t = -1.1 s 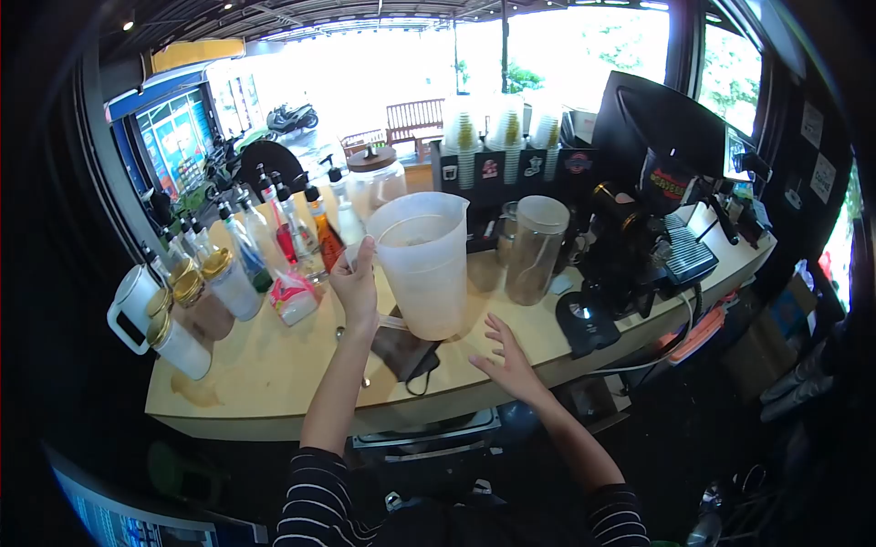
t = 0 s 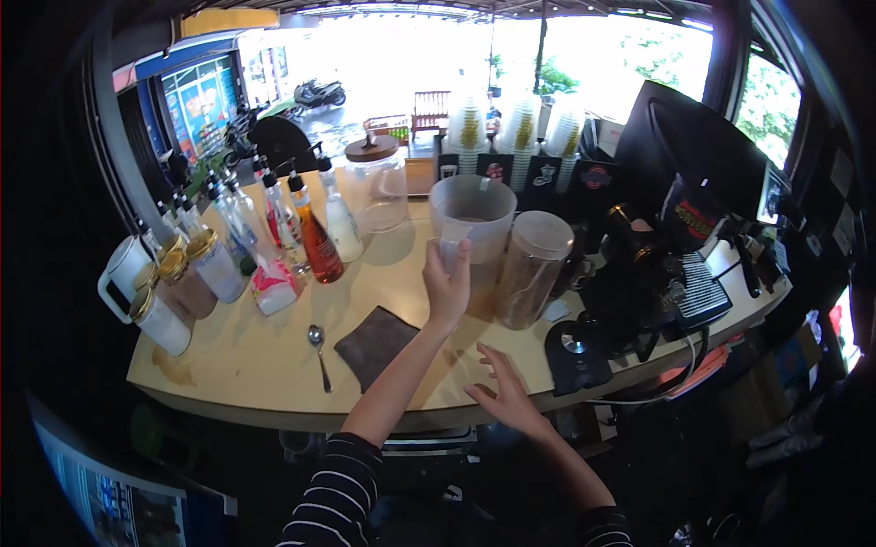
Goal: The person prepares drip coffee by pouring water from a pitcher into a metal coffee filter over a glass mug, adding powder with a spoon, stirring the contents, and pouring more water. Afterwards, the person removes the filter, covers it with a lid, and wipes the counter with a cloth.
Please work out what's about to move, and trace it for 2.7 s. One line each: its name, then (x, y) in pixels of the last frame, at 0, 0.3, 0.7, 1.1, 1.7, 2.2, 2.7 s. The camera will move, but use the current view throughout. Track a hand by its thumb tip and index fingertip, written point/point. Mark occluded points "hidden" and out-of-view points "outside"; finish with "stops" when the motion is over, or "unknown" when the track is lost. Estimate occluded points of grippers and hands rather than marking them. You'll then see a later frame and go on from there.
translucent plastic pitcher: (471, 241) (459, 227) stops
dark brown cloth: (375, 346) (379, 347) (385, 292) (377, 298) (369, 298) stops
pink and white tissue pack: (275, 289) (275, 289) (275, 289) (266, 281) (448, 290) (572, 204) (561, 209)
left hand: (467, 240)/(459, 243) (401, 310)/(378, 286) (269, 317)/(252, 303) (252, 290)/(250, 289) (412, 311)/(408, 301) (555, 217)/(557, 203) (551, 212)/(545, 191)
right hand: (466, 390)/(480, 345) (383, 370)/(377, 339) (355, 302)/(364, 278) (353, 314)/(362, 287) (444, 329)/(479, 269) (565, 238)/(598, 199) (561, 242)/(587, 207)

